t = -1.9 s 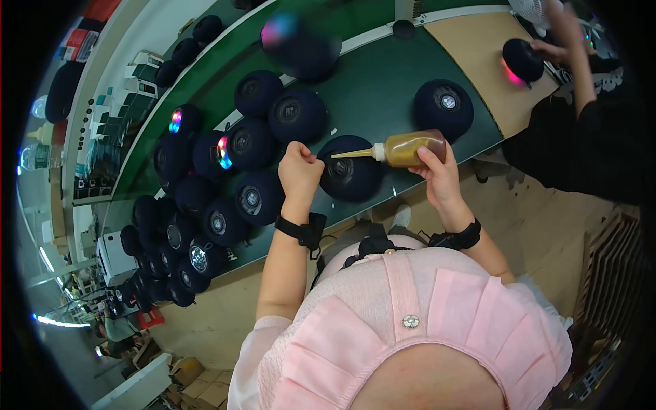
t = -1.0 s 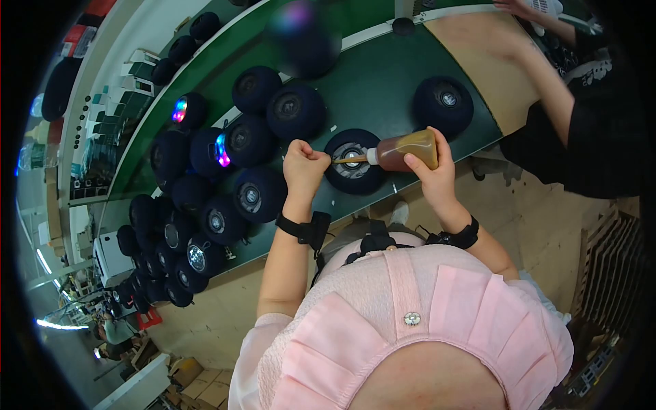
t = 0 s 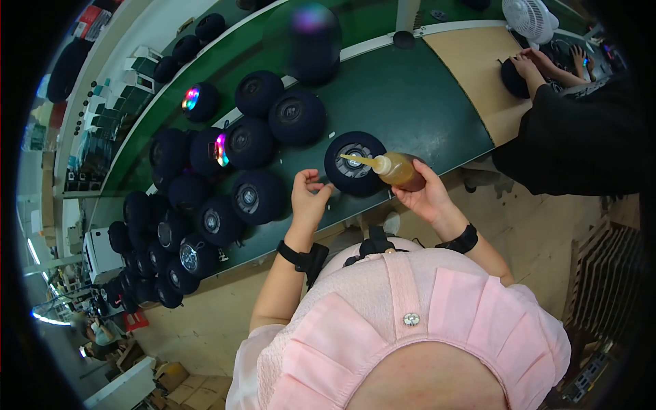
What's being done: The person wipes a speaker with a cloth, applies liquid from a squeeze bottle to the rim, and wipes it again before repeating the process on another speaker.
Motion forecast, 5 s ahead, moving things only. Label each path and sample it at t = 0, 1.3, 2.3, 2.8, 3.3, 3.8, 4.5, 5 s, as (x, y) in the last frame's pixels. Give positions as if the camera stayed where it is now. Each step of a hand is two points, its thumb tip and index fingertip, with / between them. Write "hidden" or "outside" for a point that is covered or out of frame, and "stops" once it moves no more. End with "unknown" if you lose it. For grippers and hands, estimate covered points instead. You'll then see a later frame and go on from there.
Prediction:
squeeze bottle of amber glue: (400, 171) (402, 163) (434, 159) (458, 178) (456, 186) (463, 195) (469, 201) (463, 201)
crumpled white cloth: hidden hidden hidden hidden (369, 103) (389, 131) (361, 184) (392, 141)
round navy speaker: (356, 163) (354, 163) (381, 150) stops
left hand: (332, 184)/(318, 172) (343, 182)/(321, 169) (268, 53)/(265, 45) unknown
right hand: (415, 160)/(397, 163) (403, 173)/(430, 141) (445, 148)/(413, 157) (475, 173)/(452, 166) (474, 182)/(453, 178) (479, 193)/(460, 187) (485, 200)/(463, 194) (480, 198)/(460, 193)

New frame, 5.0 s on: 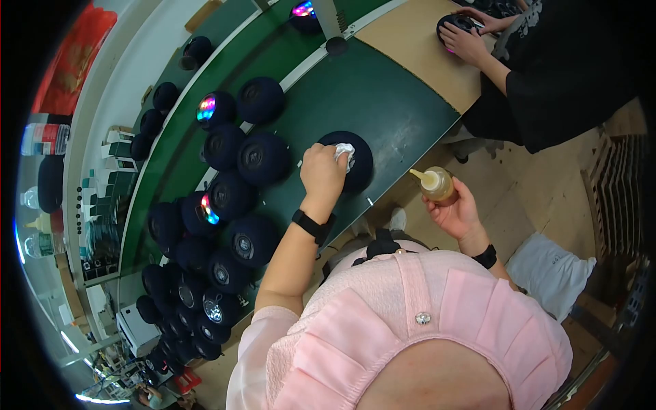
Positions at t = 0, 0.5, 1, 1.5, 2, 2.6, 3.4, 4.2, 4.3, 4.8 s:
squeeze bottle of amber glue: (438, 186) (444, 181) (439, 178) (435, 176) (432, 171) (443, 172) (466, 170) (469, 169) (466, 167) (464, 159)
crumpled white cloth: (345, 155) (358, 154) (281, 147) (290, 182) (104, 26) (124, 3) stops
round navy speaker: (305, 16) (305, 16) (305, 16) (305, 16) (305, 16) (305, 16) (305, 16) outside outside outside
left hand: (347, 155)/(336, 151) (353, 162)/(351, 152) (277, 158)/(269, 148) (287, 187)/(279, 172) unknown

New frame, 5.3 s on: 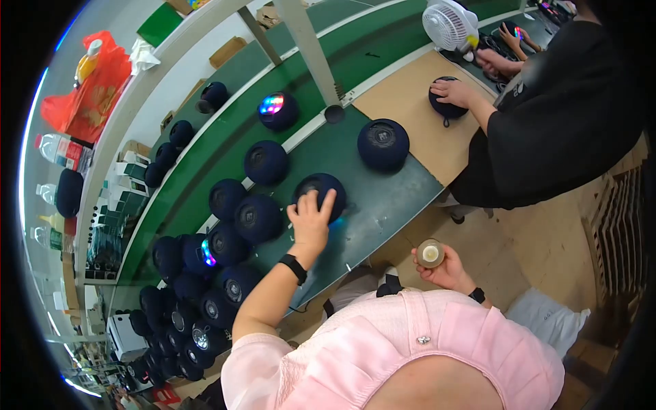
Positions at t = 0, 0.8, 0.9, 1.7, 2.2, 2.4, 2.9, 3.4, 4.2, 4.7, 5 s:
squeeze bottle of amber glue: (430, 255) (414, 233) (412, 233) (417, 250) (418, 241) (416, 243) (404, 249) (393, 226) (371, 213) (361, 219) (359, 225)
round navy speaker: (320, 197) (330, 223) stops
round navy speaker: (278, 111) (278, 111) (278, 111) (310, 81) (286, 130) (272, 196) (282, 268) (264, 269) stops
left hand: (322, 223)/(330, 190) (269, 112)/(266, 116) (277, 111)/(281, 112) (310, 89)/(293, 92) (289, 131)/(263, 125) (279, 208)/(249, 190) (298, 290)/(289, 279) (309, 227)/(300, 221) (299, 226)/(284, 221) stops
right hand: (438, 244)/(419, 246) (421, 223)/(395, 229) (422, 223)/(394, 228) (429, 240)/(404, 243) (428, 231)/(401, 235) (423, 231)/(399, 238) (420, 236)/(399, 239) (412, 221)/(390, 218) (376, 214)/(389, 192) (363, 225)/(382, 197) (361, 233)/(379, 204)

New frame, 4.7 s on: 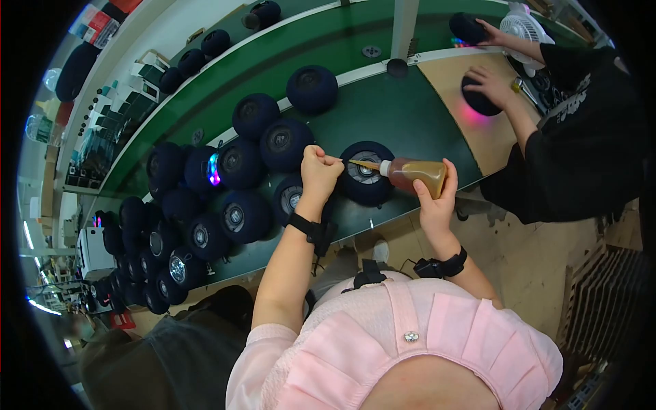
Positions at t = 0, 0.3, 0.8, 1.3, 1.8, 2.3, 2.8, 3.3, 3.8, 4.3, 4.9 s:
squeeze bottle of amber glue: (415, 176) (412, 182) (414, 179) (411, 179) (400, 177) (413, 183) (425, 175) (411, 159) (406, 161) (407, 166) (394, 174)
round navy speaker: (366, 172) (367, 172) (366, 168) (365, 165) (363, 165) (364, 161) (357, 163) stops
left hand: (338, 164)/(324, 154) (338, 163)/(324, 152) (338, 150)/(326, 138) (341, 148)/(329, 138) (357, 160)/(341, 153) (357, 168)/(340, 165) (336, 150)/(331, 145) (328, 147)/(316, 140) (328, 147)/(316, 140) (329, 144)/(317, 136) (340, 161)/(324, 153)
right hand: (417, 182)/(442, 161) (412, 190)/(440, 167) (426, 177)/(427, 173) (429, 176)/(417, 173) (416, 174)/(399, 171) (432, 178)/(412, 173) (443, 177)/(438, 166) (416, 160)/(436, 146) (408, 162)/(431, 146) (415, 164)/(427, 156) (410, 167)/(394, 169)

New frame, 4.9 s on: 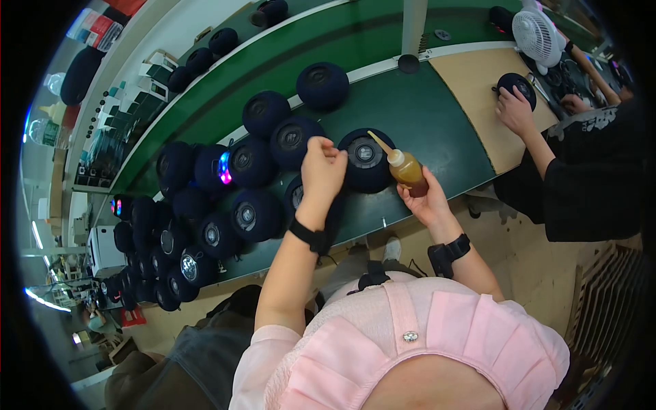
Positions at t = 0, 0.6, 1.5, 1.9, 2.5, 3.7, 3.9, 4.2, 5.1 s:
squeeze bottle of amber glue: (408, 172) (427, 180) (430, 155) (418, 154) (416, 163) (424, 166) (423, 169) (425, 170) (424, 175)
round navy speaker: (367, 160) (366, 145) (373, 158) (372, 157) (373, 157) (371, 158) (373, 157) (373, 163) (376, 168)
left hand: (353, 159)/(337, 151) (359, 151)/(339, 149) (344, 145)/(331, 134) (343, 145)/(330, 134) (343, 145)/(330, 134) (364, 163)/(351, 166) (359, 159)/(345, 161) (350, 159)/(339, 154) (346, 161)/(336, 155)
right hand: (424, 165)/(407, 167) (441, 168)/(413, 174) (436, 157)/(453, 140) (420, 161)/(444, 136) (416, 174)/(444, 152) (433, 165)/(446, 157) (432, 168)/(444, 158) (431, 170)/(447, 158) (426, 183)/(448, 162)

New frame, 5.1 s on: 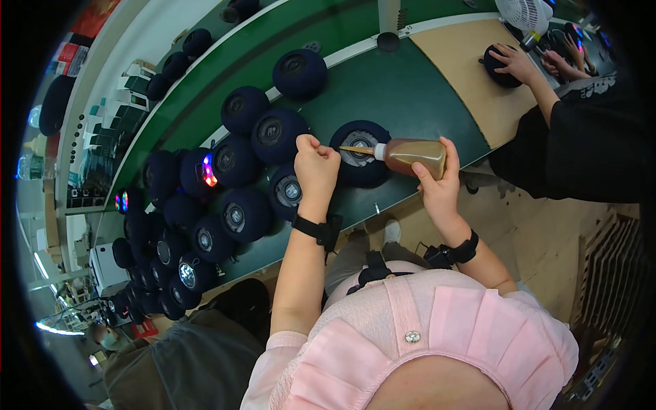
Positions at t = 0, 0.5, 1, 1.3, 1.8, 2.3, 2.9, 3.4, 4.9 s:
squeeze bottle of amber glue: (413, 157) (410, 163) (416, 165) (407, 169) (409, 176) (413, 180) (430, 154) (426, 154) (442, 208)
round navy speaker: (361, 154) (362, 153) (364, 152) (363, 153) (363, 152) (366, 152) (368, 155) (369, 155) (381, 144)
left hand: (328, 150)/(317, 145) (328, 149)/(317, 143) (331, 144)/(322, 138) (340, 160)/(329, 152) (351, 180)/(350, 164) (347, 178)/(346, 168) (344, 175)/(345, 165) (346, 174)/(347, 163) (387, 174)/(348, 149)
right hand: (415, 165)/(438, 140) (412, 172)/(437, 147) (429, 164)/(434, 157) (427, 162)/(416, 166) (424, 164)/(397, 170) (428, 166)/(405, 174) (435, 153)/(448, 133) (430, 160)/(449, 129) (448, 192)/(414, 200)

